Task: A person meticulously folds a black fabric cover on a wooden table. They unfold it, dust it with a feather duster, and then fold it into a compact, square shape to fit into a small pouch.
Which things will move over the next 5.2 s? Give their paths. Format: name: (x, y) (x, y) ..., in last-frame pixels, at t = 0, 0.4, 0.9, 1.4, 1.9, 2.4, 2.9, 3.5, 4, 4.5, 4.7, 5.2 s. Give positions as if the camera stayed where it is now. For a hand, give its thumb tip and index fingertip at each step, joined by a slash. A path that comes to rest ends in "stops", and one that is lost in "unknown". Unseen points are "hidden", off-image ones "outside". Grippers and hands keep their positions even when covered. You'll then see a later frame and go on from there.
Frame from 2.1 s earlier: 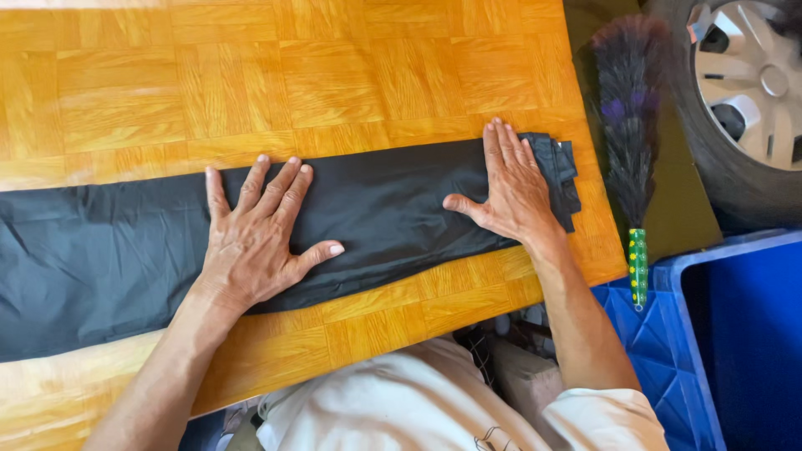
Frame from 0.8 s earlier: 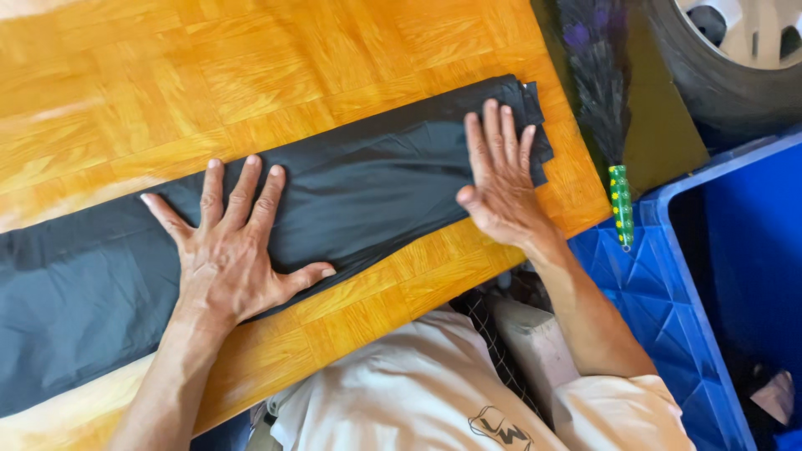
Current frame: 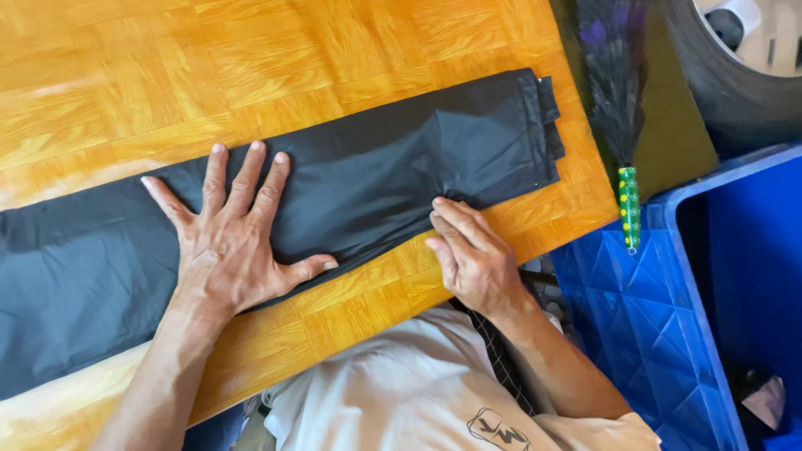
left hand: (335, 263)/(282, 155) (336, 263)/(286, 157) (319, 259)/(281, 164) (333, 265)/(280, 155) (332, 286)/(283, 161) (319, 248)/(289, 142) (336, 190)/(311, 122) (356, 210)/(338, 123) (359, 215)/(312, 107) (265, 206)/(162, 137) (242, 209)/(153, 138) (175, 199)/(79, 156)
right hand: (428, 238)/(429, 217) (536, 189)/(542, 193) (253, 256)/(251, 160) (375, 160)/(409, 87) (416, 131)/(468, 73) (405, 94)/(444, 34) (392, 121)/(412, 49) (397, 106)/(426, 42) (312, 132)/(311, 71) (303, 150)/(305, 86) (292, 157)/(299, 85) (220, 194)/(202, 126)

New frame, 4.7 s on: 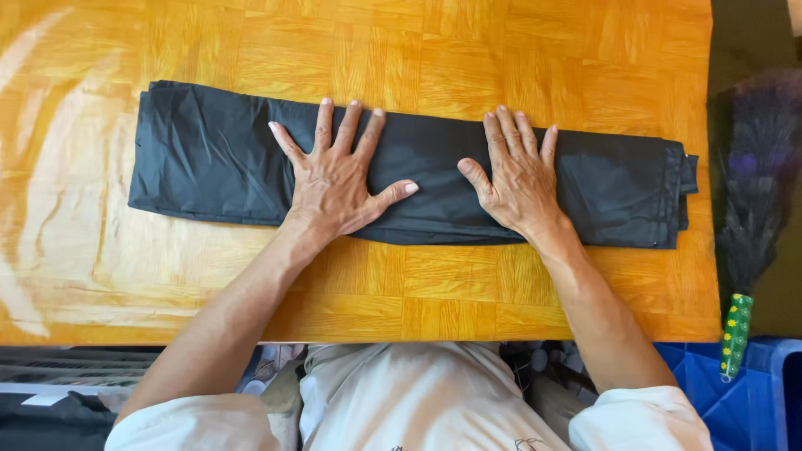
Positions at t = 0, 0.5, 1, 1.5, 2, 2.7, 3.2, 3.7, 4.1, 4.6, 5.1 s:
left hand: (418, 187)/(379, 112) (371, 160)/(318, 104) (301, 147)/(211, 90) (274, 103)/(158, 72) (282, 157)/(233, 102) (405, 209)/(402, 145) (414, 212)/(410, 144) (416, 211)/(407, 146) (561, 208)/(569, 173) (568, 211)/(591, 174) (567, 212)/(594, 169)
right hand: (460, 165)/(487, 115) (397, 170)/(409, 117) (384, 219)/(409, 116) (388, 230)/(405, 119) (389, 231)/(405, 121) (389, 229)/(408, 121) (467, 246)/(493, 139) (564, 219)/(609, 140) (559, 220)/(610, 138) (736, 278)/(661, 253) (639, 203)/(654, 203)

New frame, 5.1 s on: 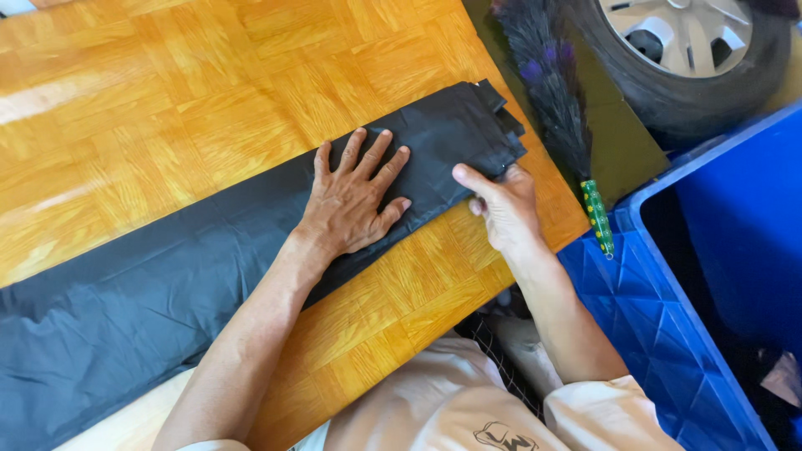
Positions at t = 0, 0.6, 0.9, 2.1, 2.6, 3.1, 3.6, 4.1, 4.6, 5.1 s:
black fabric cover: (248, 254) (232, 260) (237, 258) (216, 275) (214, 275) (224, 273) (212, 276) (198, 285) (176, 293) (182, 307)
left hand: (405, 204)/(406, 152) (420, 219)/(414, 157) (419, 245)/(398, 160) (405, 217)/(396, 140) (407, 209)/(393, 148) (409, 207)/(404, 146) (407, 208)/(416, 149) (370, 157)/(362, 128) (360, 136)/(366, 128) (344, 149)/(346, 137)
right hand: (452, 167)/(467, 156) (435, 173)/(461, 137) (438, 168)/(462, 132) (438, 190)/(430, 172) (449, 188)/(455, 166) (442, 179)/(460, 150) (437, 190)/(433, 167) (420, 254)/(391, 184) (353, 189)/(362, 138) (349, 197)/(360, 143)

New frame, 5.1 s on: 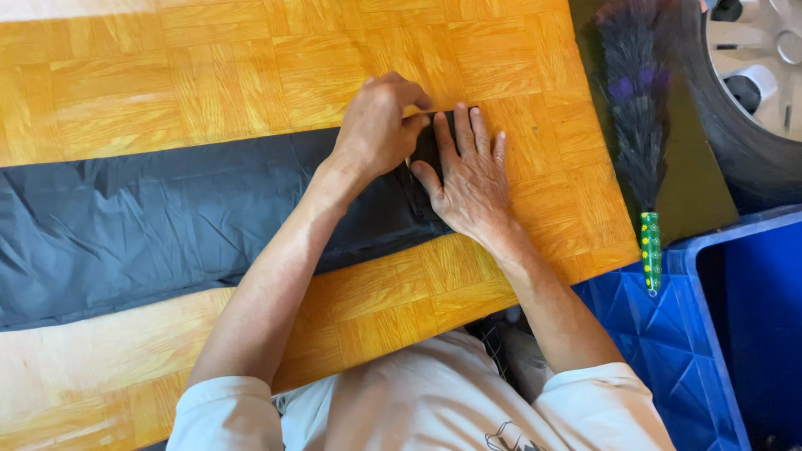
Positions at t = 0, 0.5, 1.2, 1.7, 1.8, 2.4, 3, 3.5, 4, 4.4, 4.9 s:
small black pouch with red zipper: hidden hidden hidden hidden hidden outside outside outside (359, 46) (399, 49) (416, 43)
left hand: (423, 118)/(428, 106) (403, 157)/(419, 147) (379, 243)/(391, 196) (293, 198)/(242, 151) (252, 199)/(185, 154) outside outside (72, 107)/(73, 91) (428, 39)/(422, 24) (372, 80)/(372, 66) (376, 92)/(396, 70)
right hand: (415, 166)/(439, 117) (414, 170)/(436, 117) (403, 173)/(422, 122) (399, 177)/(419, 122) (392, 176)/(416, 120) (403, 180)/(424, 123) (402, 173)/(425, 119) (399, 193)/(420, 137) (408, 172)/(438, 136) stops

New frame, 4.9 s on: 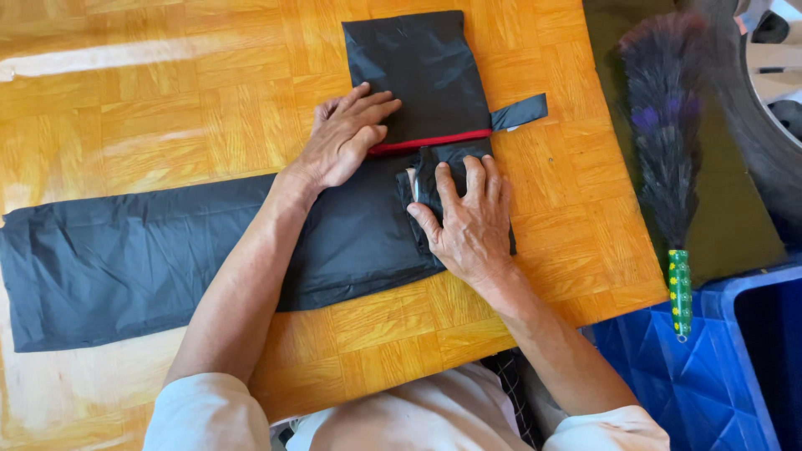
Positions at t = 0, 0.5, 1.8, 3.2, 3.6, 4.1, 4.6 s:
black fabric cover: (282, 244) (282, 244) (282, 244) (245, 244) (226, 248) (193, 262) (188, 262)
left hand: (378, 126)/(401, 104) (377, 136)/(399, 111) (388, 131)/(401, 106) (393, 232)/(400, 204) (390, 229)/(392, 211) (376, 217)/(379, 206) (360, 220)/(369, 201)
right hand: (411, 205)/(442, 167) (410, 205)/(441, 166) (403, 213)/(428, 158) (471, 222)/(512, 194) (413, 240)/(452, 206) (399, 252)/(413, 212) (384, 276)/(353, 228)

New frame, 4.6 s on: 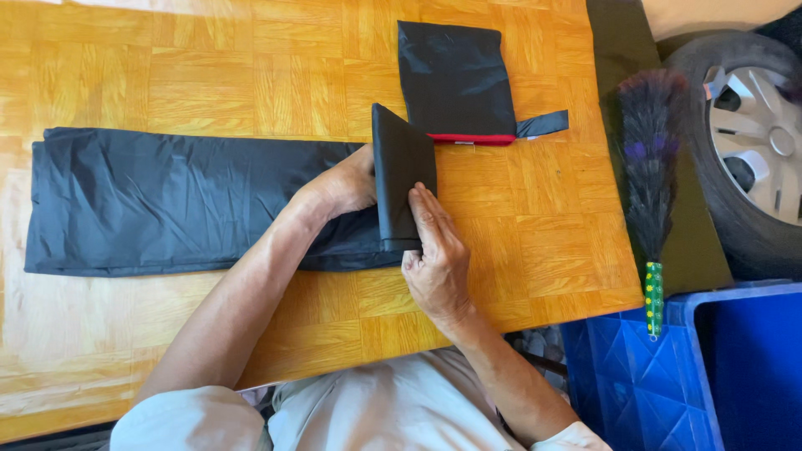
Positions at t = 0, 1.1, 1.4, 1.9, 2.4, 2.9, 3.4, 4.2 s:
black fabric cover: (244, 203) (229, 204) (226, 204) (223, 206) (220, 206) (220, 206) (219, 207) (305, 208)
left hand: (400, 194)/(409, 179) (385, 250)/(368, 178) (350, 282)/(307, 122) (346, 224)/(344, 152) (343, 218)/(339, 147) (335, 220)/(337, 164) (331, 220)/(334, 163) (410, 217)/(407, 164)
right hand: (421, 245)/(409, 192) (405, 251)/(378, 204) (401, 249)/(374, 208) (404, 204)/(410, 163) (364, 213)/(391, 167) (402, 179)/(413, 150) (409, 143)/(410, 153) (438, 170)/(453, 130)

